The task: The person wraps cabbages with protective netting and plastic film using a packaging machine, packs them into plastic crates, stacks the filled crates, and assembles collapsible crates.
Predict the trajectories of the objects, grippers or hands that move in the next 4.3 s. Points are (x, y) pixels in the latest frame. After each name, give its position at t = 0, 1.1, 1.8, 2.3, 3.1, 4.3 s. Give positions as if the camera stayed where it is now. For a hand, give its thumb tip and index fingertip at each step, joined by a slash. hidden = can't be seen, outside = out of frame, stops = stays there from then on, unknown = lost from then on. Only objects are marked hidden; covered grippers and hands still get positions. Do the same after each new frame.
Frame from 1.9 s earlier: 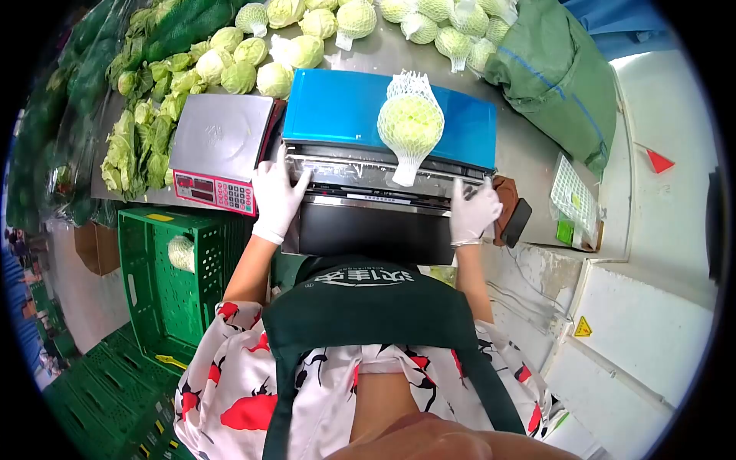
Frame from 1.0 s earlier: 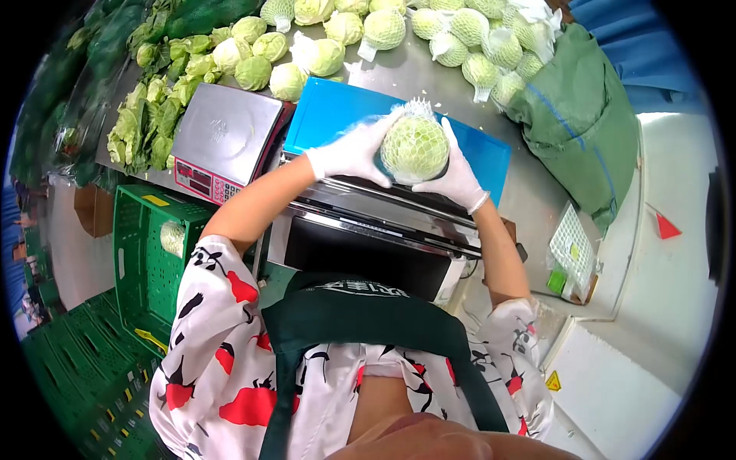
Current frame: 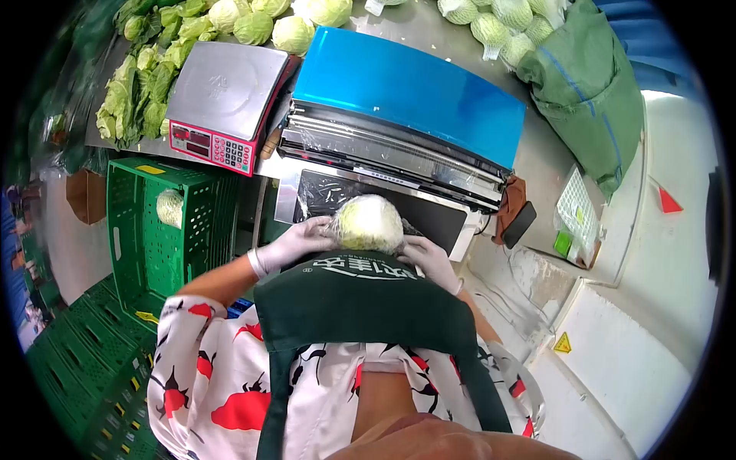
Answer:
cabbage in white foam net: (368, 225) (366, 266) (164, 257) hidden hidden hidden
cabbage in white foam net: outside outside outside outside outside (211, 61)
left hand: (330, 232)/(342, 226) (368, 208)/(380, 173) (137, 253)/(145, 244) outside outside (104, 113)/(89, 108)
right hand: (409, 244)/(399, 240) (366, 218)/(363, 208) (373, 99)/(361, 98) (368, 36)/(367, 29) (368, 36)/(365, 26) (346, 25)/(354, 13)

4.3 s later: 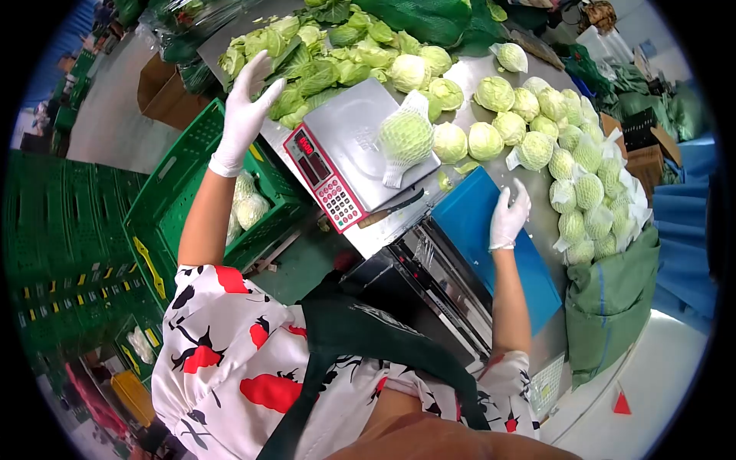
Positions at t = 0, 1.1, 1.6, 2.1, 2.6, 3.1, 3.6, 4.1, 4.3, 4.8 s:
cabbage in white foam net: (405, 137) (405, 137) (405, 137) (518, 229) (518, 296) (518, 296) (521, 283) (418, 355) (412, 339) (407, 334)
left hand: (286, 83)/(269, 55) (317, 86)/(307, 69) (356, 112)/(340, 90) (503, 246)/(504, 202) (432, 259)/(446, 229) (407, 341)/(419, 339) (502, 303)/(538, 262) (427, 353)/(420, 335) (424, 329)/(413, 330) (383, 316)/(395, 307)
right hand: (504, 189)/(514, 182) (467, 139)/(471, 135) (446, 132)/(454, 128) (534, 230)/(536, 217) (506, 340)/(519, 347) (473, 403)/(475, 395) (505, 309)/(542, 280) (437, 369)/(434, 355) (442, 345)/(417, 344) (445, 372)/(438, 372)

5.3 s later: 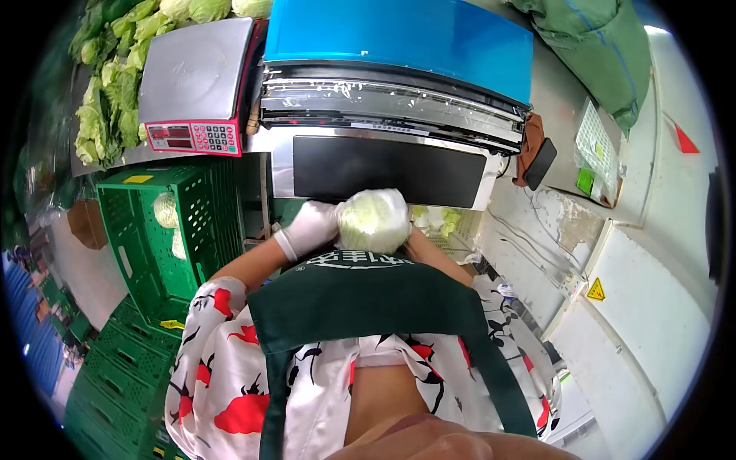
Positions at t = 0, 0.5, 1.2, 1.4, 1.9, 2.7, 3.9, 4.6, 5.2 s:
cabbage in white foam net: (373, 221) (335, 226) (148, 228) stops
cabbage in white foam net: outside outside outside outside outside (417, 32) (414, 32) (379, 192) (372, 208)
left hand: (343, 222)/(339, 218) (314, 182)/(352, 186) (126, 259)/(130, 259) (115, 209)/(114, 207) (169, 34)/(171, 20) (297, 84)/(268, 43) (403, 61)/outside (342, 202)/(349, 194) (346, 223)/(345, 221)
right hand: (364, 209)/(353, 210) (384, 155)/(387, 131) outside outside outside (490, 94)/(523, 92) (429, 57)/(433, 17) (422, 195)/(407, 195) (377, 214)/(368, 206)

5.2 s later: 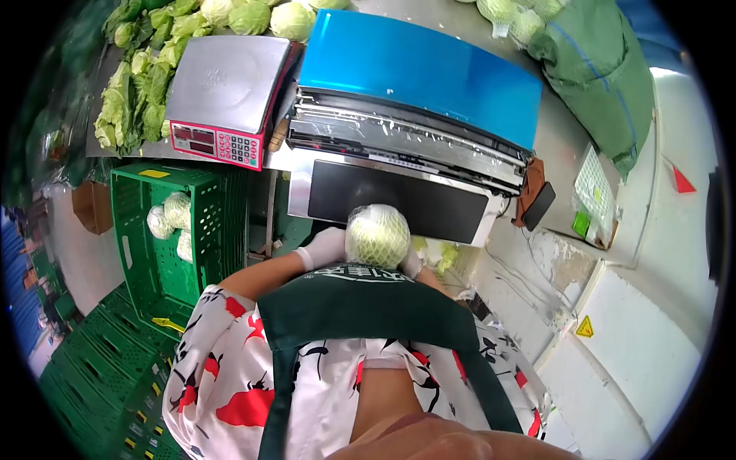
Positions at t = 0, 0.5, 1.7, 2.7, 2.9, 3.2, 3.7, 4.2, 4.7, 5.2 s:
cabbage in white foam net: (377, 236) (357, 243) hidden hidden hidden hidden (177, 206) stops
cabbage in white foam net: outside outside outside outside outside (227, 69) (215, 79) (368, 44) (466, 88) (466, 88)
left hand: (353, 247)/(351, 246) (349, 176)/(367, 157) outside outside outside (206, 62)/(210, 66) (152, 111)/(151, 107) (364, 63)/(332, 32) (333, 118)/(306, 80) (329, 198)/(343, 192)
right hand: (382, 243)/(374, 234) (358, 206)/(351, 198) (531, 5)/(530, 5) outside outside outside (242, 57)/(260, 49) (378, 21)/(385, 17) (506, 149)/(536, 149) (515, 239)/(508, 234)

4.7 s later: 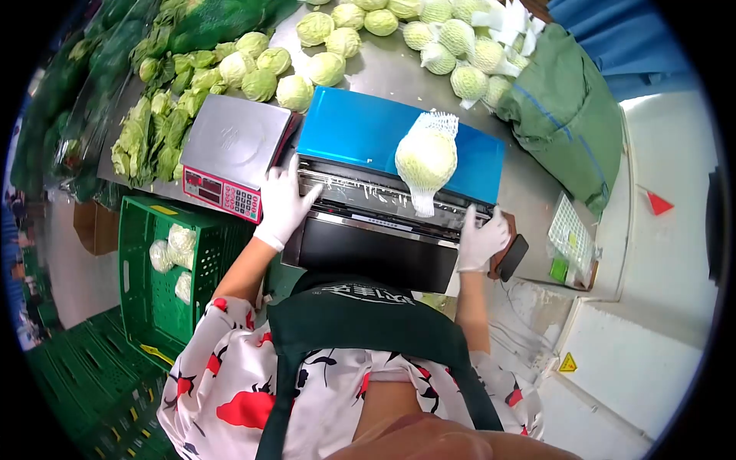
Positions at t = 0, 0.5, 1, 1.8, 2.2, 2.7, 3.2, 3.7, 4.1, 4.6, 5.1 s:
cabbage in white foam net: (425, 158) (425, 158) (415, 142) (368, 267) (369, 276) (371, 306) (313, 274) (153, 283) (155, 247) stops
cabbage in white foam net: (457, 37) (457, 37) (457, 37) (457, 37) (457, 37) (457, 37) (457, 37) (457, 37) (455, 34) (349, 65) (236, 133)
left hand: (322, 182)/(302, 150) (314, 243)/(325, 239) (402, 174)/(404, 112) (345, 268)/(353, 266) (307, 270)/(317, 259) (347, 275)/(360, 264) (294, 239)/(324, 243) (141, 264)/(138, 265) (179, 170)/(170, 156) (337, 74)/(323, 55) (226, 134)/(209, 130)
right hand: (467, 205)/(495, 203) (471, 278)/(465, 275) (416, 179)/(436, 127) (403, 270)/(389, 269) (425, 287)/(417, 297) (365, 282)/(350, 279) (437, 216)/(432, 204) (445, 46)/(475, 35) (444, 40)/(470, 22) (373, 48)/(356, 53) (329, 64)/(323, 75)

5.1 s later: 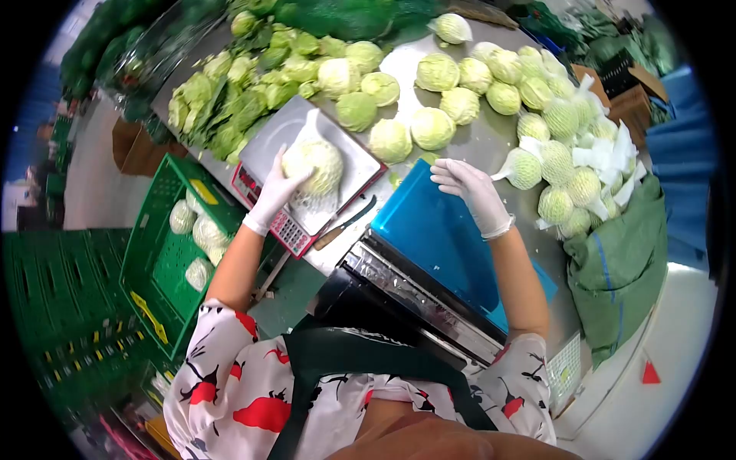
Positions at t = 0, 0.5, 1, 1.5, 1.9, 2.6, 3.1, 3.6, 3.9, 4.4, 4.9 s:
cabbage in white foam net: (313, 167) (306, 171) (480, 283) (489, 286) (489, 286) (466, 301) (390, 358) (383, 366) (375, 366) (349, 384) (169, 254)
left hand: (302, 167)/(284, 146) (280, 173)/(269, 157) (471, 295)/(462, 246) (387, 284)/(386, 250) (359, 335)/(372, 329) (452, 324)/(469, 271) (393, 351)/(388, 353) (344, 336)/(355, 334) (357, 362)/(358, 358) (364, 368)/(385, 362) (149, 241)/(162, 233)
right hand: (453, 161)/(438, 163) (323, 168)/(343, 147) (489, 286)/(490, 272) (473, 334)/(497, 339) (465, 416)/(463, 408) (461, 324)/(488, 283) (416, 358)/(395, 355) (427, 384)/(416, 387) (374, 359)/(366, 360) (403, 360)/(415, 344) (503, 271)/(505, 262)

